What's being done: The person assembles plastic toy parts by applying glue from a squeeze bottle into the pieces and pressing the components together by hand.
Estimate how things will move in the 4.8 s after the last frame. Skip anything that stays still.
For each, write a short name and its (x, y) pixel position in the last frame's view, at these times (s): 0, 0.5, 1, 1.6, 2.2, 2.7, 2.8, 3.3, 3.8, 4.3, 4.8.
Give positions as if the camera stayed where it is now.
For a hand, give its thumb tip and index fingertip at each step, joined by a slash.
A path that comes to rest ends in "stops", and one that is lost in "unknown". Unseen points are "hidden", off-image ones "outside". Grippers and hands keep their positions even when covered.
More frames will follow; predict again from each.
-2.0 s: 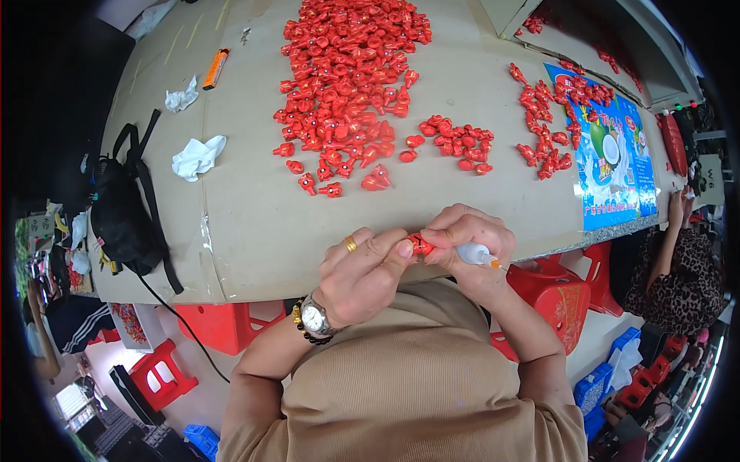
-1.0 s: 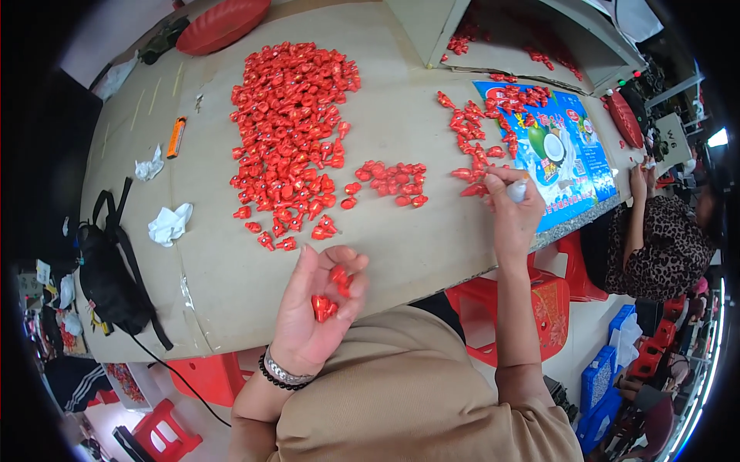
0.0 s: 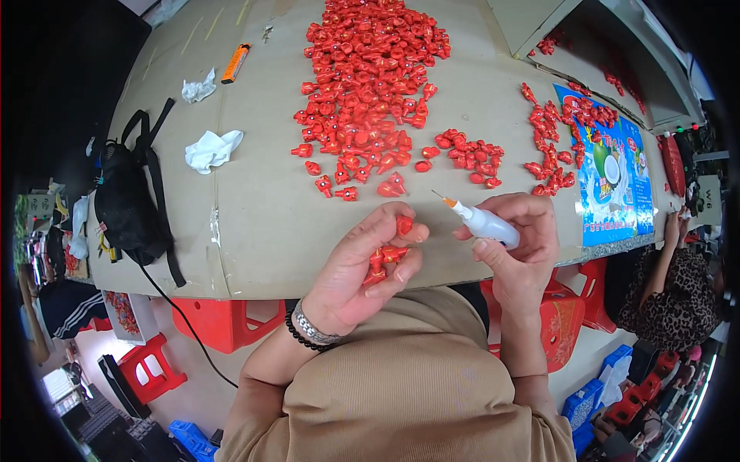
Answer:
white glue squeeze bottle with orange tip: (489, 225) (491, 250) (475, 249) (475, 251) (484, 250) (476, 247) (476, 247) (479, 249) (484, 252) (491, 236) (491, 234)
right hand: (478, 240)/(496, 211) (486, 262)/(506, 242) (463, 259)/(486, 244) (464, 267)/(489, 252) (473, 263)/(495, 250) (468, 259)/(491, 249) (465, 261)/(489, 251) unknown

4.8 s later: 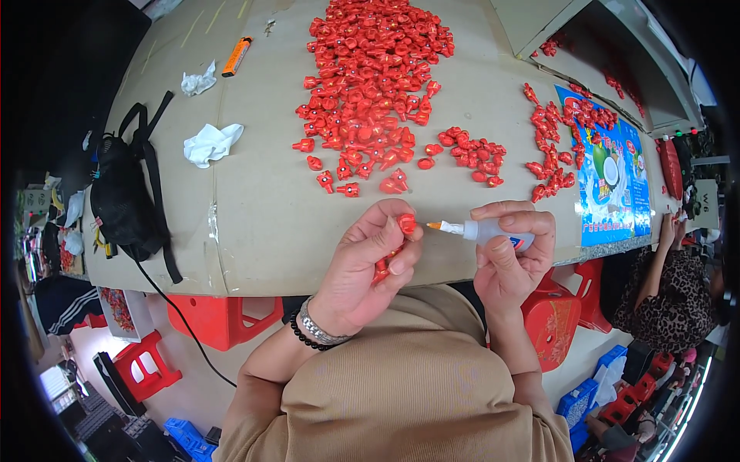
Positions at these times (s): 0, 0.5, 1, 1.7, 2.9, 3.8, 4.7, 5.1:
white glue squeeze bottle with orange tip: (494, 232) (494, 230) (494, 237) (507, 218) (458, 218) (464, 231) (490, 225) (486, 236)
small rounded red plastic toy body: (425, 164) (425, 164) (425, 164) (425, 164) hidden hidden (439, 234) (434, 233)
right hand: (500, 237)/(511, 225) (497, 234)/(511, 220) (502, 242)/(512, 228) (514, 220)/(525, 208) (460, 209)/(455, 201) (465, 221)/(460, 208) (442, 230)/(449, 221) (436, 232)/(445, 224)

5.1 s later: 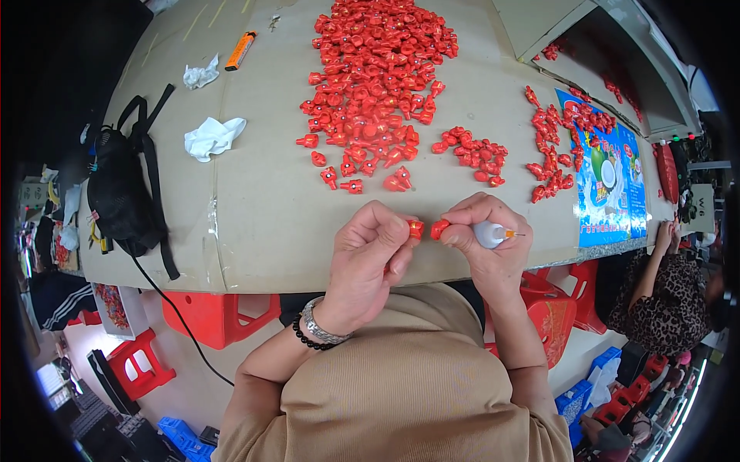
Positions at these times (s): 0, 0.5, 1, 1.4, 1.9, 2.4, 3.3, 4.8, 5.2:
white glue squeeze bottle with orange tip: (489, 234) (488, 230) (486, 240) (483, 237) (473, 240) (467, 260) (457, 265) (485, 222) (509, 196)
red cone-shaped plastic toy head: (414, 229) (420, 234) (427, 245) (433, 243) (419, 224) (422, 237) (421, 236) (479, 218) (505, 194)
small rounded red plastic toy body: (439, 230) (438, 234) (439, 240) (442, 234) (433, 223) (430, 238) (428, 238) (489, 214) (513, 191)
red cone-shaped plastic toy head: hidden (382, 243) (382, 250) hidden hidden hidden hidden (409, 237) (410, 251)
red cone-shaped plastic toy head: hidden hidden hidden hidden hidden hidden hidden (397, 254) (381, 271)
left hand: (392, 216)/(401, 231) (417, 241)/(409, 224) (423, 249)/(414, 237) (431, 248)/(421, 241) (401, 214)/(399, 230) (412, 225)/(397, 243) (408, 220)/(396, 240) (415, 206)/(428, 214) (415, 229)/(421, 223)
right hand: (439, 229)/(449, 222) (442, 227)/(448, 226) (438, 241)/(446, 233) (440, 235)/(444, 231) (427, 232)/(438, 212) (421, 248)/(436, 237) (415, 249)/(433, 235) (469, 223)/(479, 219) (510, 202)/(515, 193)

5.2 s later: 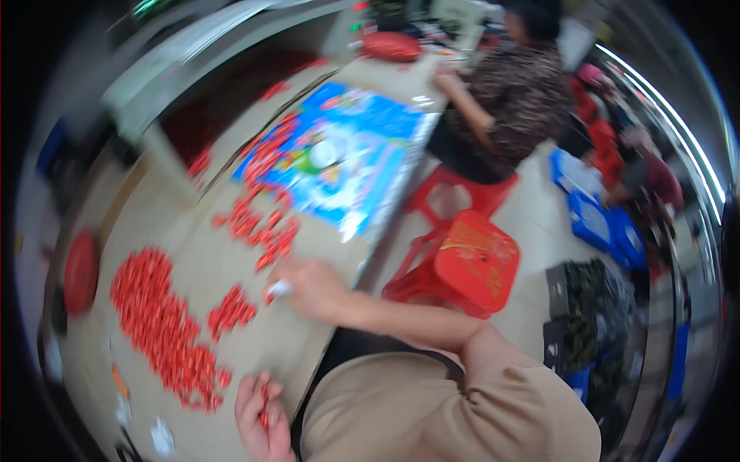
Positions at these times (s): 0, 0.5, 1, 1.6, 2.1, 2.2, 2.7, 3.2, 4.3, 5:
white glue squeeze bottle with orange tip: (280, 289) (290, 301) (259, 334) (257, 343) (259, 361) (258, 366) (259, 378) (261, 374) stops
red cone-shaped plastic toy head: (269, 299) hidden hidden (253, 305) stops
small rounded red plastic toy body: (269, 292) hidden hidden (254, 298) stops
red cone-shaped plastic toy head: (265, 395) (246, 381) (237, 394) (243, 391) (247, 390) (247, 390) (248, 390) (248, 387) (242, 389) (239, 391)
red cone-shaped plastic toy head: (264, 420) (259, 415) (254, 418) (254, 410) (256, 404) (255, 404) (256, 404) (258, 404) (256, 411) hidden
left hand: (251, 385)/(253, 377) (235, 382)/(239, 352) (224, 401)/(237, 373) (226, 396)/(245, 384) (229, 391)/(244, 388) (228, 392)/(244, 389) (231, 391)/(247, 388) (231, 390)/(246, 386) (231, 395)/(243, 389) (235, 398)/(232, 389)
right hand: (286, 289)/(279, 284) (276, 328)/(260, 305) (262, 349)/(239, 321) (262, 357)/(253, 329) (263, 374)/(258, 347) (263, 379)/(257, 354) (267, 392)/(257, 374) (267, 388)/(261, 370) (266, 384)/(260, 365) (265, 385)/(259, 364)

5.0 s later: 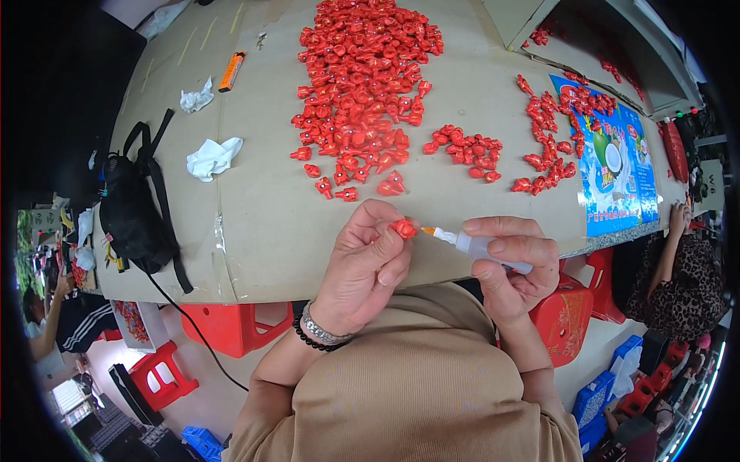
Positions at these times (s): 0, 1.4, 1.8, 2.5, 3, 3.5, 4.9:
white glue squeeze bottle with orange tip: (487, 248) (486, 249) (484, 245) (484, 245) (530, 208) (511, 163) (478, 242)
red cone-shaped plastic toy head: (404, 229) (403, 233) (404, 235) (397, 231) (395, 230) (372, 233) (396, 215)
small rounded red plastic toy body: (430, 148) (430, 148) (430, 148) (430, 148) (430, 148) (430, 148) (426, 222)
left hand: (390, 229)/(395, 216) (394, 237)/(397, 222) (393, 238)/(396, 223) (386, 237)/(388, 223) (378, 233)/(388, 219) (350, 240)/(372, 229) (378, 213)/(391, 232)
right hand: (471, 266)/(498, 246) (478, 268)/(503, 244) (477, 262)/(502, 241) (479, 254)/(500, 233) (522, 222)/(539, 190) (470, 166)/(482, 141) (436, 227)/(440, 217)

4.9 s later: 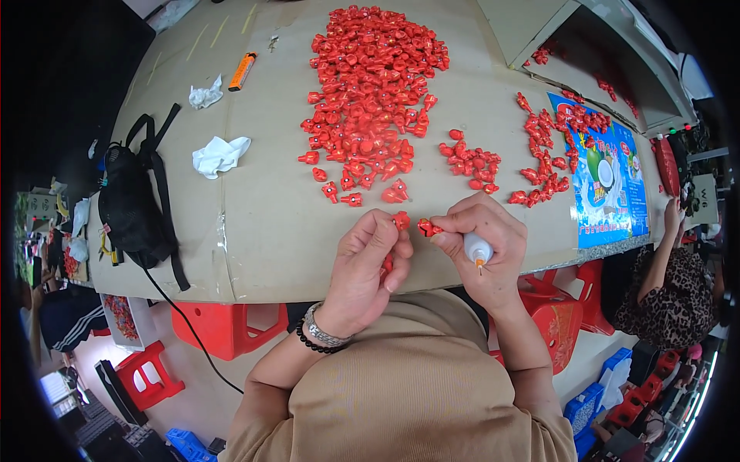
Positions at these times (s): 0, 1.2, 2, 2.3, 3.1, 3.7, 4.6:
white glue squeeze bottle with orange tip: (478, 248) (460, 255) (453, 268) (453, 268) (472, 230) (475, 240) (488, 255)
red cone-shaped plastic toy head: (400, 221) (405, 232) (415, 243) (416, 241) (425, 248) (427, 248) (430, 257)
small rounded red plastic toy body: (429, 228) (417, 233) (423, 243) (425, 242) (434, 248) (436, 248) (446, 253)
left hand: (383, 218)/(394, 237) (381, 214)/(391, 258) (399, 225)/(406, 267) (403, 226)/(405, 266) (415, 237)/(412, 271) (420, 236)/(415, 267) (441, 270)/(430, 254)
right hand: (438, 233)/(442, 223) (422, 240)/(430, 229) (424, 253)/(437, 243) (424, 252)/(437, 242) (432, 242)/(446, 243) (436, 245)/(447, 247) (441, 257)/(452, 248)

